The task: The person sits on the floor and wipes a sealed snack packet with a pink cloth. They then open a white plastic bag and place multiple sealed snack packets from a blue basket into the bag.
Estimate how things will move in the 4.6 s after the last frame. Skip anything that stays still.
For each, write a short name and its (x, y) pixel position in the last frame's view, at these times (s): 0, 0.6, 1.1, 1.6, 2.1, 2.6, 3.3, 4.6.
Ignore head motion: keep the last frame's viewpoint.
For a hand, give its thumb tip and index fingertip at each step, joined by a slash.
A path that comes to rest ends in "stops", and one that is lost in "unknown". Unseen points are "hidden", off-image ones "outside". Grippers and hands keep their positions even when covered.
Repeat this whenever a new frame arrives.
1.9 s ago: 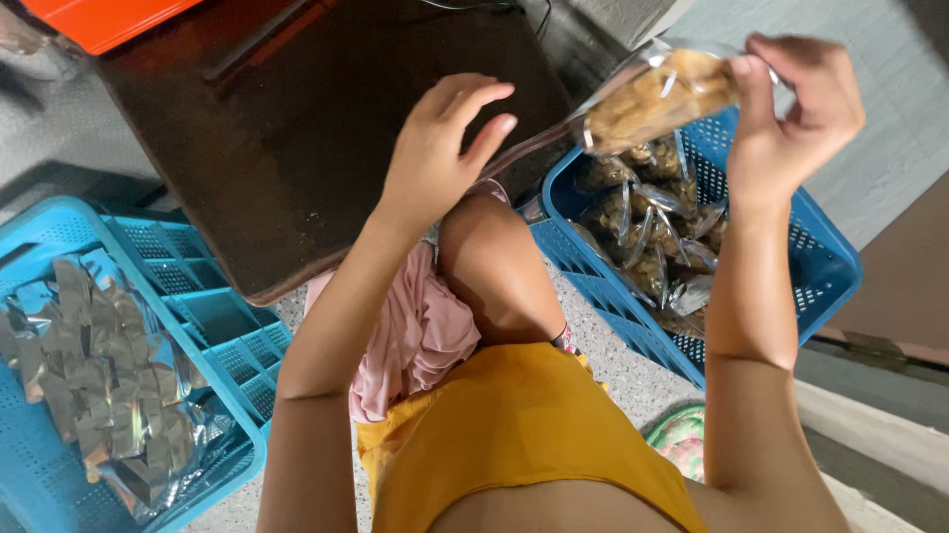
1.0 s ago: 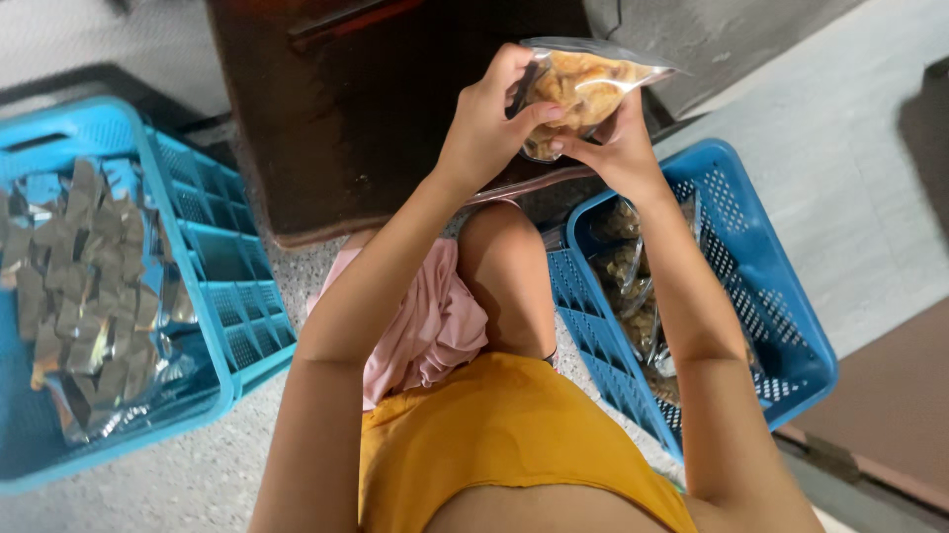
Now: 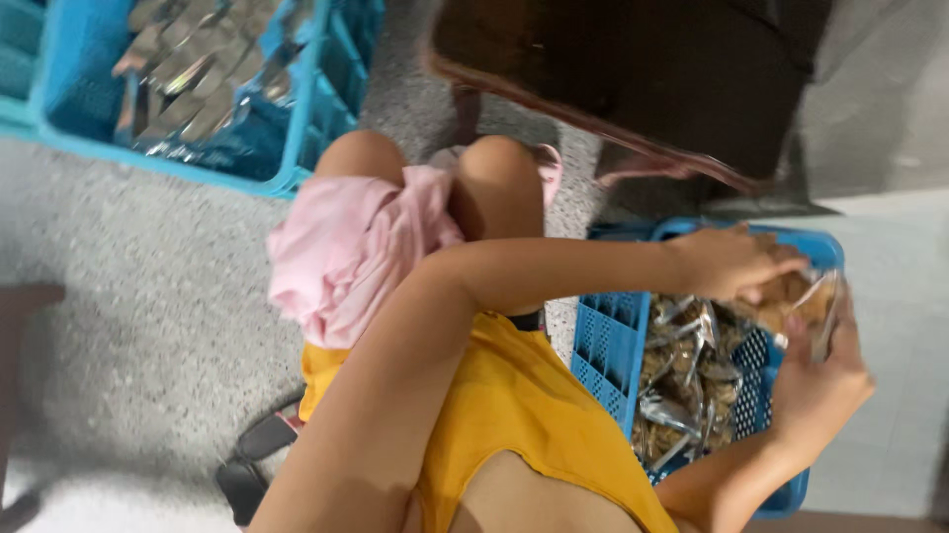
clear packet of golden snacks: (793, 303) (716, 290) hidden hidden hidden hidden hidden hidden
foil-backed clear snack packet: hidden hidden (285, 94) (199, 135) (218, 197) (224, 207) (218, 213) (238, 224)
pink cloth: (356, 249) (356, 249) (356, 249) (356, 249) (356, 249) (311, 284) (315, 212) (365, 168)
left hand: (758, 296)/(791, 270) (283, 107)/(263, 99) (315, 125)/(302, 130) (231, 161)/(245, 162) (139, 158)/(142, 128) (126, 163)/(141, 157) (125, 162)/(140, 158) (190, 157)/(181, 152)
right hand: (792, 324)/(842, 292) (662, 268)/(675, 261) (524, 206)/(513, 192) (252, 191)/(192, 100) (258, 197)/(214, 146) (276, 220)/(277, 210) (316, 167)/(302, 146) (386, 68)/(338, 14)

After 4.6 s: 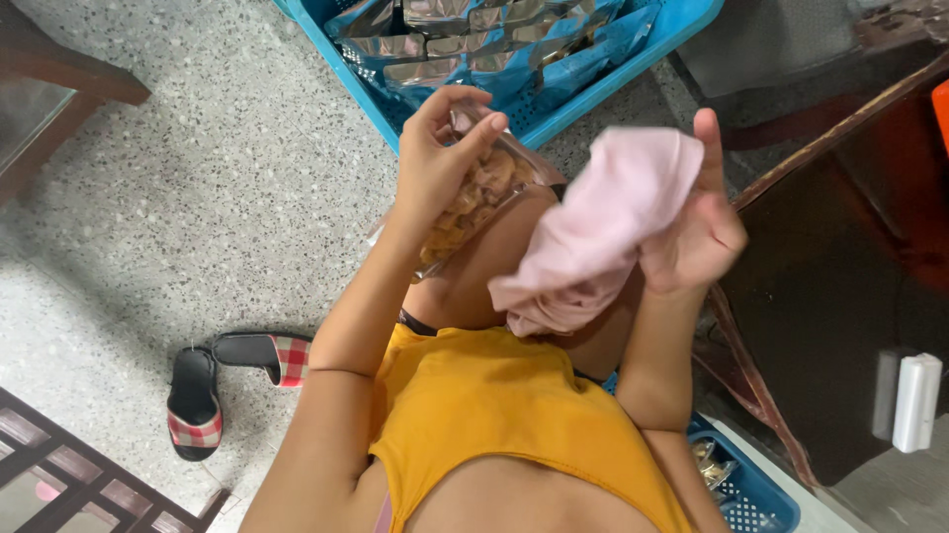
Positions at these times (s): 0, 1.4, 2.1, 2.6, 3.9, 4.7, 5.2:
foil-backed clear snack packet: (474, 192) (474, 205) (465, 212) (471, 196) (553, 196) (530, 101) (537, 132)
pink cloth: (596, 230) (533, 243) (542, 239) (530, 248) (577, 212) (550, 238) (554, 189)
left hand: (501, 120)/(487, 103) (513, 134)/(527, 127) (529, 168)/(542, 143) (474, 113)/(478, 112) (570, 289)/(521, 198) (443, 88)/(388, 43) (495, 243)/(508, 164)
right hand: (722, 201)/(706, 124) (534, 180)/(541, 164) (542, 181)/(544, 134) (547, 175)/(554, 159) (538, 215)/(554, 123) (536, 250)/(579, 159) (512, 186)/(597, 112)

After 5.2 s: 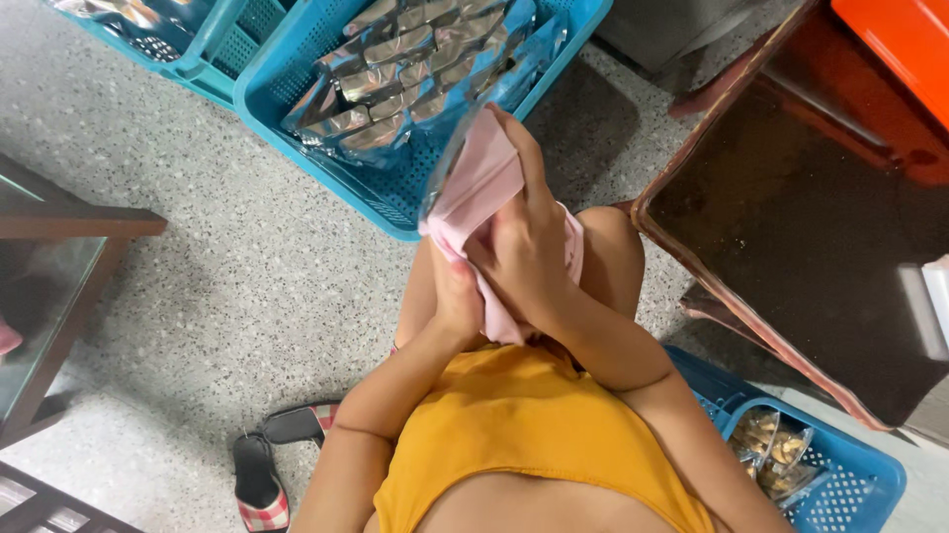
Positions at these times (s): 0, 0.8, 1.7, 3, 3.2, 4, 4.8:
foil-backed clear snack packet: (452, 163) (448, 49) (573, 36) outside stops
pink cloth: (486, 207) (618, 273) (941, 510) stops
roll of white plastic bags: (939, 303) (939, 303) (939, 303) outside outside outside (922, 375)
translucent white plastic bag: hidden hidden hidden hidden hidden (902, 291) (893, 269)
left hand: (448, 271)/(452, 194) outside (569, 54)/(569, 21) (918, 328)/(946, 287) (915, 320)/(914, 308) outside outside
right hand: (441, 218)/(485, 134) (466, 304)/(460, 293) (860, 388)/(876, 376) (876, 312)/(914, 295) (844, 308)/(913, 300) (915, 354)/(876, 302) (910, 379)/(862, 316)

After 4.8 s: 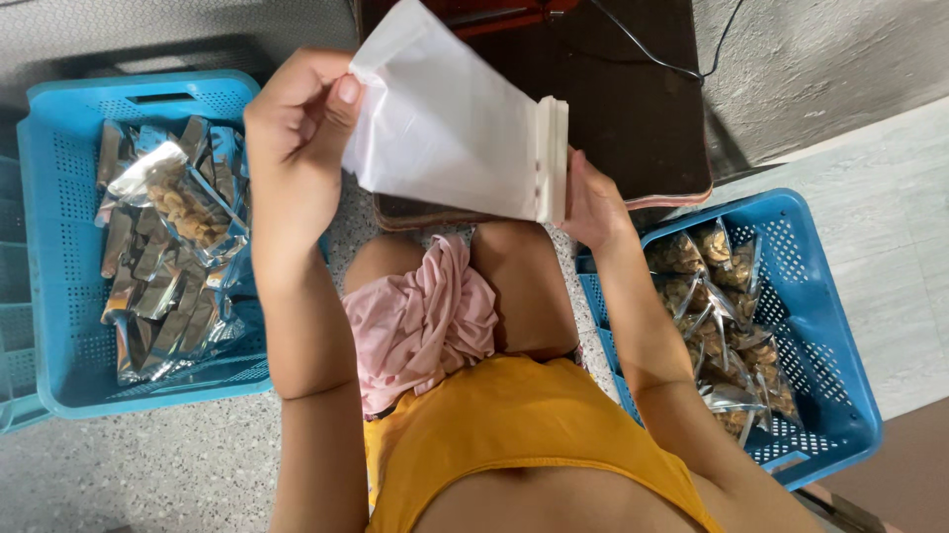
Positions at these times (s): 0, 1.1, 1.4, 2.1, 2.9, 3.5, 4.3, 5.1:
roll of white plastic bags: (552, 160) (566, 168) (600, 176) (574, 197) (554, 218) (569, 221) (565, 224) (635, 217)
translucent white plastic bag: (442, 126) (349, 143) (465, 163) (461, 184) (378, 180) (448, 181) (463, 190) (453, 214)
left hand: (356, 85)/(370, 86) (163, 126)/(178, 132) (370, 144)/(322, 97) (456, 204)/(461, 126) (229, 171)/(179, 132) (519, 226)/(538, 173) (429, 182)/(380, 129) (560, 198)/(557, 192)
right hand: (585, 155)/(541, 138) (540, 179)/(548, 154) (573, 171)/(587, 140) (599, 164)/(559, 152) (558, 207)/(556, 148) (576, 198)/(571, 152) (564, 203)/(564, 157) (615, 188)/(617, 189)

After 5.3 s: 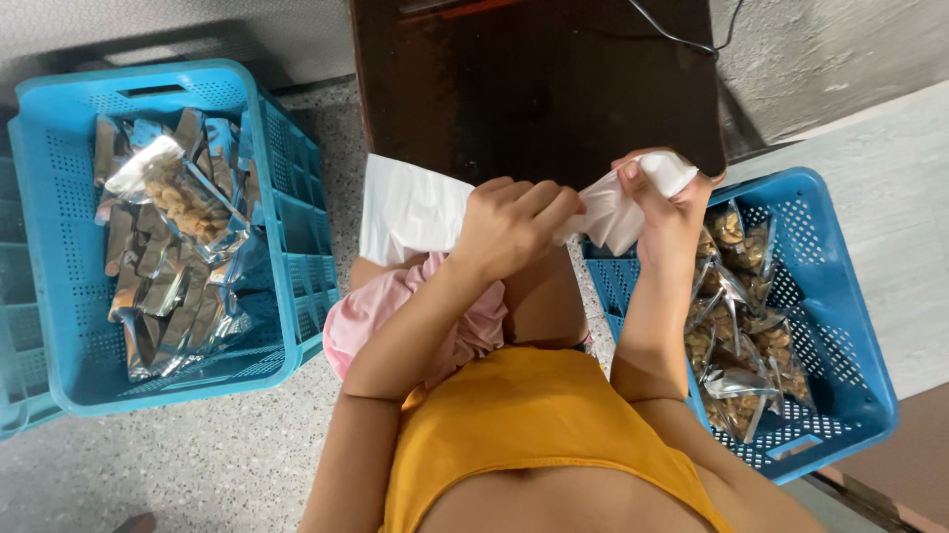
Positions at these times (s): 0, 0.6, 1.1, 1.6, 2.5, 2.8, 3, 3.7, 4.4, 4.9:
roll of white plastic bags: (647, 190) (736, 91) (398, 51) hidden hidden hidden hidden hidden hidden hidden
translucent white plastic bag: (430, 210) (426, 225) (434, 207) (429, 212) (588, 170) (607, 161) (516, 147) (497, 182) (488, 170) (477, 162)
left hand: (567, 209)/(564, 210) (534, 220)/(533, 219) (393, 170)/(415, 166) (427, 183)/(428, 175) (448, 196)/(420, 169) (387, 206)/(388, 195) (440, 185)/(442, 163) (493, 222)/(498, 174) (464, 137)/(456, 107) (544, 234)/(537, 196)
right hand: (625, 162)/(625, 167) (760, 48)/(753, 51) (403, 19)/outside outside (805, 101)/(811, 104) (859, 71)/(878, 47) (641, 135)/(702, 63) (569, 188)/(596, 172) (574, 211)/(566, 199) (559, 208)/(571, 207)

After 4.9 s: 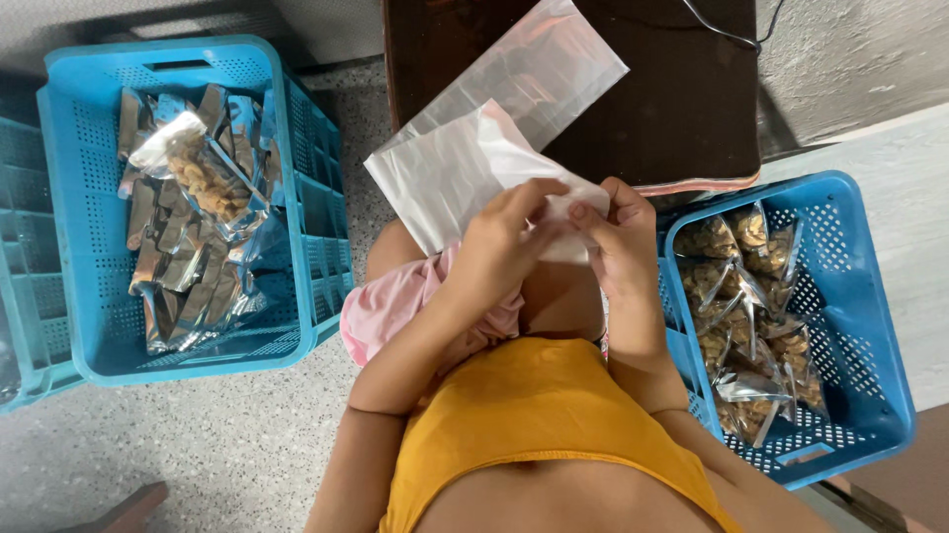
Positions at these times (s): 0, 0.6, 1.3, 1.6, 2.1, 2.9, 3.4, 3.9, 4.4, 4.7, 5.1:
translucent white plastic bag: (497, 155) (522, 184) (496, 212) (502, 244) (499, 203) (518, 226) (503, 215) (517, 245) (513, 181) (520, 213) (497, 171)
left hand: (562, 232)/(556, 193) (396, 211)/(403, 171) (394, 159)/(400, 158) (458, 189)/(465, 163) (383, 174)/(387, 184) (499, 156)/(501, 148) (419, 168)/(395, 102) (542, 192)/(535, 181) (420, 143)/(422, 150) (503, 190)/(499, 181) (256, 117)/(294, 91)
right hand: (578, 206)/(590, 205) (623, 202)/(639, 146) (618, 281)/(615, 201) (657, 298)/(633, 210) (617, 181)/(628, 162) (554, 149)/(560, 119) (593, 220)/(581, 169) (567, 184)/(600, 144) (651, 134)/(709, 105) (510, 230)/(520, 197) (726, 156)/(709, 141)

